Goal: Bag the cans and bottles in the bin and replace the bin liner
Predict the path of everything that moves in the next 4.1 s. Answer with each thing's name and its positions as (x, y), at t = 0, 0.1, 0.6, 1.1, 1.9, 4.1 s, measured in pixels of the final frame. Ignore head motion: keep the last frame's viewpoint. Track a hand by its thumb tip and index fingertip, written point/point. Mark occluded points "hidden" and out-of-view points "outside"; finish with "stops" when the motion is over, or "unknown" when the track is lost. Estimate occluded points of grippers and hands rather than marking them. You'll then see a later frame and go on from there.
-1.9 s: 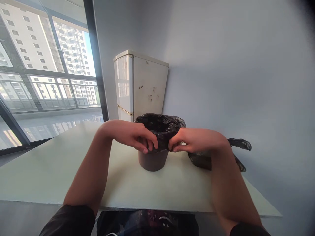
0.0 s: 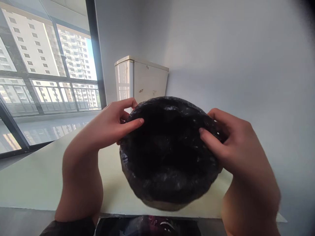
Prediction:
mauve plastic waste bin: (170, 154) (171, 163) (169, 163) (155, 140) (179, 139) (177, 138)
black bin liner: (170, 151) (171, 160) (169, 160) (155, 135) (176, 125) (179, 125)
left hand: (144, 122)/(141, 118) (144, 126)/(140, 121) (138, 126)/(134, 123) (144, 120)/(143, 118) (176, 160)/(173, 154) unknown
right hand: (200, 128)/(214, 135) (201, 131)/(218, 140) (201, 132)/(216, 142) (169, 142)/(165, 132) (178, 130)/(177, 127) (181, 130)/(179, 127)

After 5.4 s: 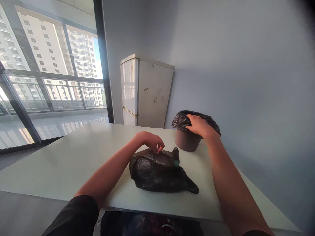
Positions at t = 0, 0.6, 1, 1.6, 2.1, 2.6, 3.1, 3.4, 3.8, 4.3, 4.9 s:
translucent black trash bag: (157, 172) (154, 157) (145, 140) (143, 153) (150, 158) (160, 167) (155, 160) (151, 158) (155, 151) (152, 148) (147, 146)
left hand: (158, 153)/(160, 153) (155, 135)/(156, 137) (154, 118)/(154, 119) (158, 123)/(153, 123) (166, 119)/(160, 122) (161, 120)/(158, 126) (160, 132)/(158, 133) (155, 126)/(156, 129) (158, 119)/(153, 124) (148, 113)/(143, 116) (138, 113)/(135, 112)
right hand: (188, 125)/(187, 119) (163, 140)/(163, 126) (151, 143)/(153, 135) (152, 138)/(157, 138) unknown

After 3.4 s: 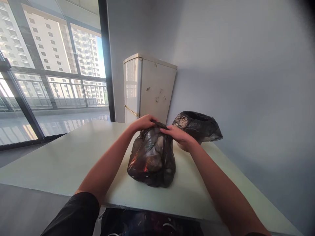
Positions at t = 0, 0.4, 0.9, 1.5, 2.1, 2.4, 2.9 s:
translucent black trash bag: (153, 157) (157, 150) (154, 147) (149, 145) (158, 142) (162, 140) (167, 137)
left hand: (157, 126)/(158, 129) (161, 119)/(155, 124) (151, 113)/(145, 115) (140, 113)/(138, 111) (146, 135)/(147, 134) (147, 143)/(149, 139) (144, 131)/(145, 131)
right hand: (159, 130)/(161, 134) (161, 131)/(165, 136) (161, 150)/(161, 145) (166, 144)/(173, 142) (180, 109)/(175, 116) (188, 107)/(181, 109) (197, 105)/(187, 106)

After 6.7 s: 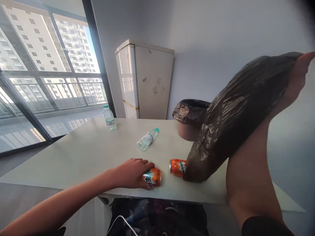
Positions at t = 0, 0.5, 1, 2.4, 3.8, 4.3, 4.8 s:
translucent black trash bag: hidden (228, 120) (224, 121) hidden hidden hidden (206, 136)
clear bottle with teal cap: (148, 139) (148, 139) (148, 139) (101, 132) stops
orange soda can: (152, 176) (129, 116) (130, 124) stops
orange soda can: (179, 168) (179, 168) (179, 168) (179, 168) (177, 166) (135, 134) (130, 137)
left hand: (153, 190)/(157, 169) (134, 116)/(128, 113) (133, 120)/(126, 117) (105, 121)/(93, 115) (177, 174)/(178, 158) (137, 130)/(136, 125) (135, 130)/(130, 124)

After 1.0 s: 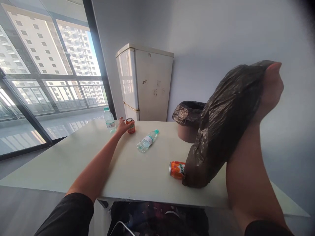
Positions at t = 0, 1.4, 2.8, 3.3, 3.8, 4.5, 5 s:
translucent black trash bag: (224, 123) hidden hidden hidden (206, 138) (175, 171) (162, 170)
clear bottle with teal cap: (148, 141) (102, 134) stops
orange soda can: (178, 170) (178, 170) (177, 168) (135, 135) (130, 139) stops
left hand: (133, 121)/(126, 118) (106, 123)/(94, 117) (177, 176)/(179, 160) (137, 131)/(136, 127) (135, 131)/(130, 125) (167, 160)/(164, 154) (161, 157)/(165, 149)

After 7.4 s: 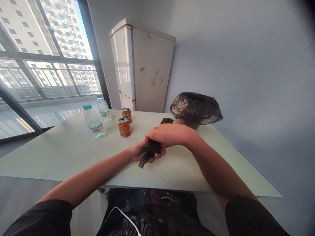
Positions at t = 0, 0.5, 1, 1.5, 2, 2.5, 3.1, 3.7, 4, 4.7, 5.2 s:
translucent black trash bag: (154, 146) (155, 133) (155, 130) (143, 123) (154, 129) (156, 131) (146, 155) (151, 121) (150, 119) (150, 123) (147, 135)
left hand: (150, 141)/(162, 150) (151, 155)/(157, 144) (156, 138)/(151, 146) (154, 133)/(150, 141) (156, 135)/(153, 143) (157, 138)/(154, 145) (157, 136)/(150, 145) (152, 130)/(150, 138) (151, 128)/(150, 136) (151, 128)/(151, 134) (144, 122)/(155, 130)
right hand: (160, 146)/(159, 146) (169, 116)/(162, 120) (167, 118)/(159, 110) (137, 128)/(133, 128) (152, 99)/(157, 108) (159, 92)/(164, 109) (134, 122)/(148, 130) (158, 93)/(153, 106) (145, 125)/(142, 128) (148, 116)/(147, 120) (151, 123)/(148, 124)

